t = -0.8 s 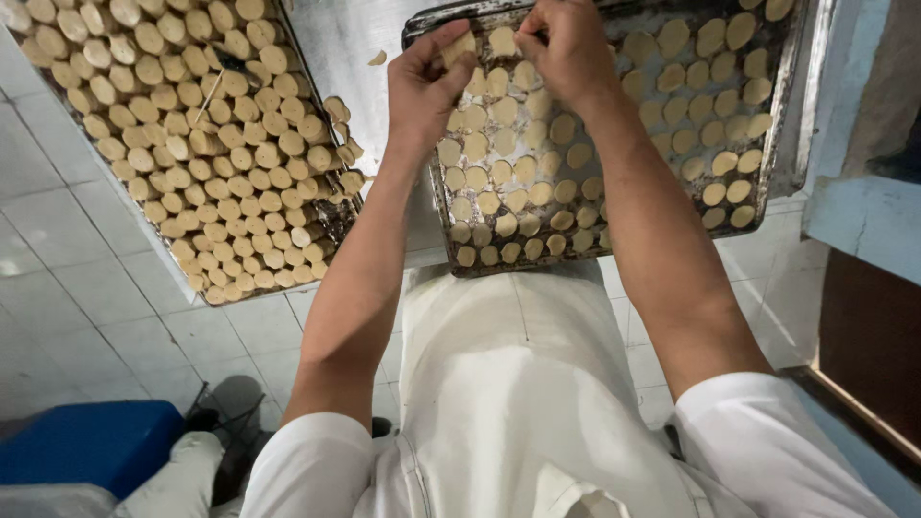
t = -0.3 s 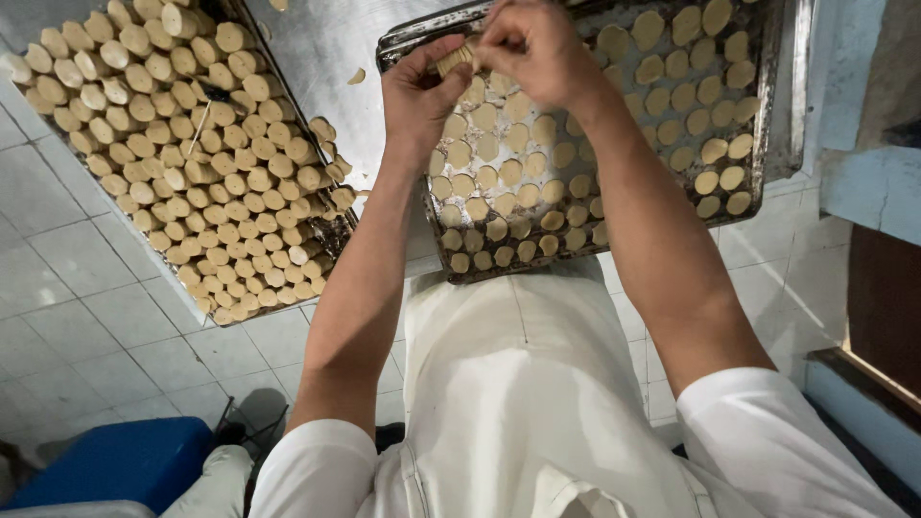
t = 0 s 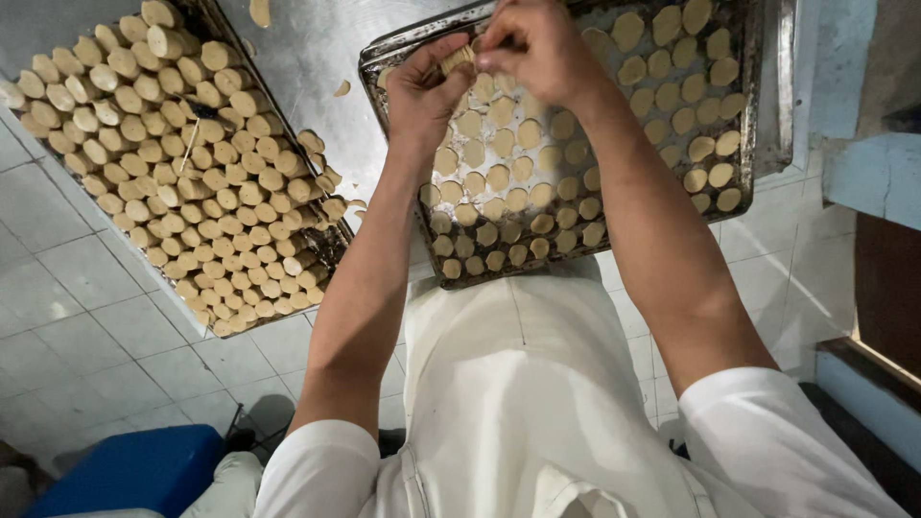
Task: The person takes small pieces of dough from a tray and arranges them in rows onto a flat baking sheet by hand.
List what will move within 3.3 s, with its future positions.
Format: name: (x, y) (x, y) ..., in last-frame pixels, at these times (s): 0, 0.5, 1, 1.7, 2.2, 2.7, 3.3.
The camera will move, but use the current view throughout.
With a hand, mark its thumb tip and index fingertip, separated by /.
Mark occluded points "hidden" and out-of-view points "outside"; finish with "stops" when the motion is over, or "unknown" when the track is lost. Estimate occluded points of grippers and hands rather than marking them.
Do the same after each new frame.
small stack of dough slices: (458, 60) (463, 68) (486, 56) (505, 44) (523, 38) (536, 32) (564, 20)
left hand: (471, 73)/(463, 46) (474, 66)/(476, 54) (500, 58)/(502, 35) (516, 55)/(513, 23) (531, 51)/(531, 20) (547, 46)/(548, 12) (549, 26)/(555, 26)
right hand: (480, 58)/(489, 52) (498, 48)/(510, 56) (522, 32)/(536, 37) (538, 37)/(556, 24) (550, 32)/(569, 26) unknown

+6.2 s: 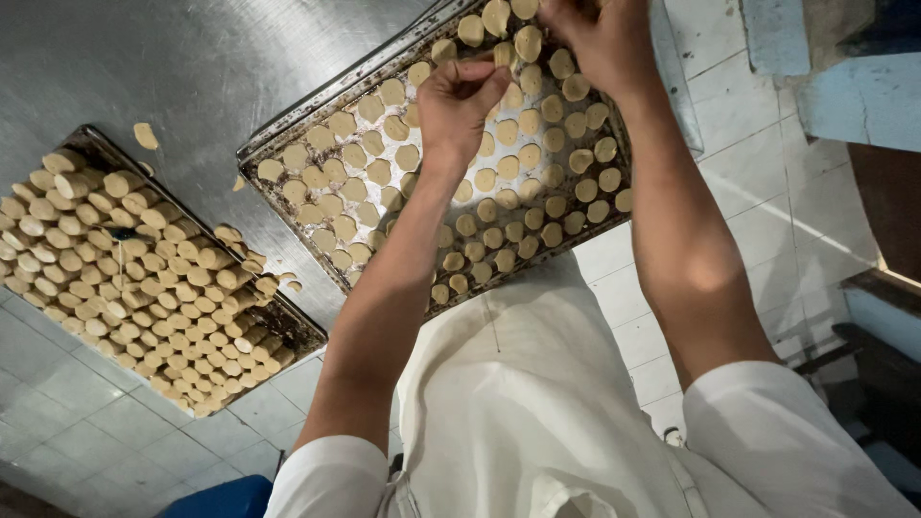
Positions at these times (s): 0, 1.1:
left hand: (502, 78)/(495, 76) (345, 236)/(343, 241)
right hand: (543, 9)/(553, 11) (665, 91)/(675, 102)

